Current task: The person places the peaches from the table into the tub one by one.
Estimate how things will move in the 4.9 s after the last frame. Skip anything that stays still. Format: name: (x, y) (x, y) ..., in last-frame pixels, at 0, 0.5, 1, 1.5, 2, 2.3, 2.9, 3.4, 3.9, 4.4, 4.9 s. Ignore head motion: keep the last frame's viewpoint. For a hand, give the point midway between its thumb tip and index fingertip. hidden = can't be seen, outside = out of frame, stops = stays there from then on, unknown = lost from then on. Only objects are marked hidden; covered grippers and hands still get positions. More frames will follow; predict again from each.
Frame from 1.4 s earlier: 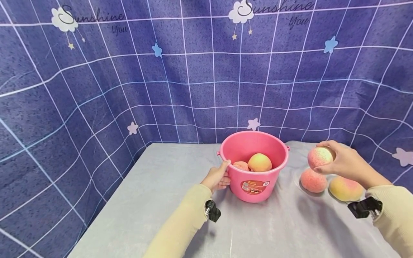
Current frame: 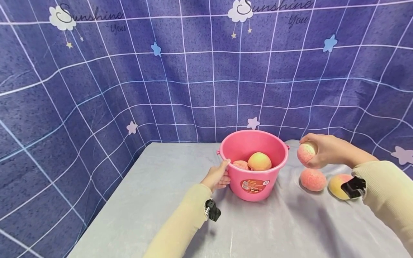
pink and pale yellow peach: (308, 153) (303, 150) (295, 144) (287, 144) (278, 144) (271, 146) (257, 145) (255, 147) (252, 147) (247, 148) (247, 149)
right hand: (299, 155) (294, 153) (287, 146) (278, 145) (269, 146) (264, 147) (251, 147) (248, 147) (246, 149) (241, 150) (240, 151)

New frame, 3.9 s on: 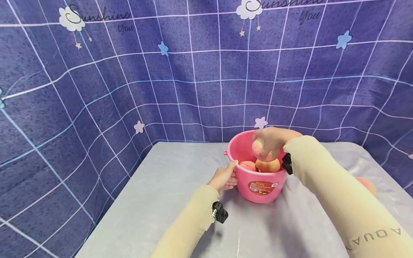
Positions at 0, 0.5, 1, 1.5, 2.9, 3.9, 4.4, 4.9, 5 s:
pink and pale yellow peach: (260, 148) (255, 149) (255, 150) (256, 151) (247, 168) stops

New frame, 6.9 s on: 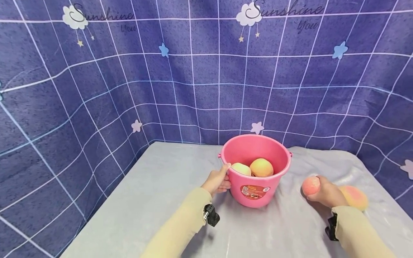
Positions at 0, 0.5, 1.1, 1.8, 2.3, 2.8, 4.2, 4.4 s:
pink and pale yellow peach: (313, 186) (313, 182) (315, 167) (317, 154) (313, 146) (314, 150) (285, 139) (282, 138)
right hand: (309, 187) (308, 184) (307, 169) (310, 156) (307, 148) (310, 153) (282, 143) (279, 142)

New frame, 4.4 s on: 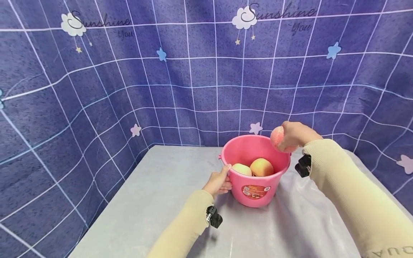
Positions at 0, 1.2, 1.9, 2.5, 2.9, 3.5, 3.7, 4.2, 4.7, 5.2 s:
pink and pale yellow peach: (281, 138) (258, 142) (256, 146) (255, 146) (253, 146) (245, 156) stops
right hand: (279, 141) (256, 145) (255, 153) (253, 153) (251, 152) (250, 144) (252, 145) (265, 147) (280, 145) (290, 139)

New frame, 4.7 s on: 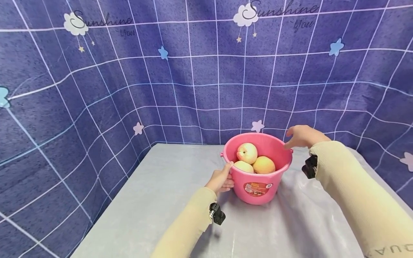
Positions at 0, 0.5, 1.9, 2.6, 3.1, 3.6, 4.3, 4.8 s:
right hand: (281, 143) (291, 137) (296, 177) (323, 177) (343, 186) (338, 186) stops

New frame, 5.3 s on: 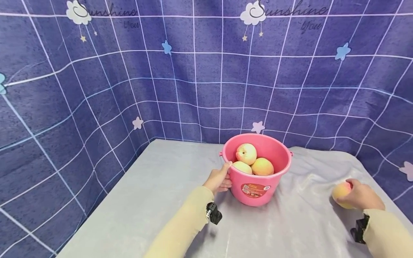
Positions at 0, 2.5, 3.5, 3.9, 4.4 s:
large yellow peach with pink blush: (347, 196) (337, 181) (314, 167) (302, 153) (292, 149)
right hand: (339, 190) (323, 178) (301, 164) (293, 152) (282, 147)

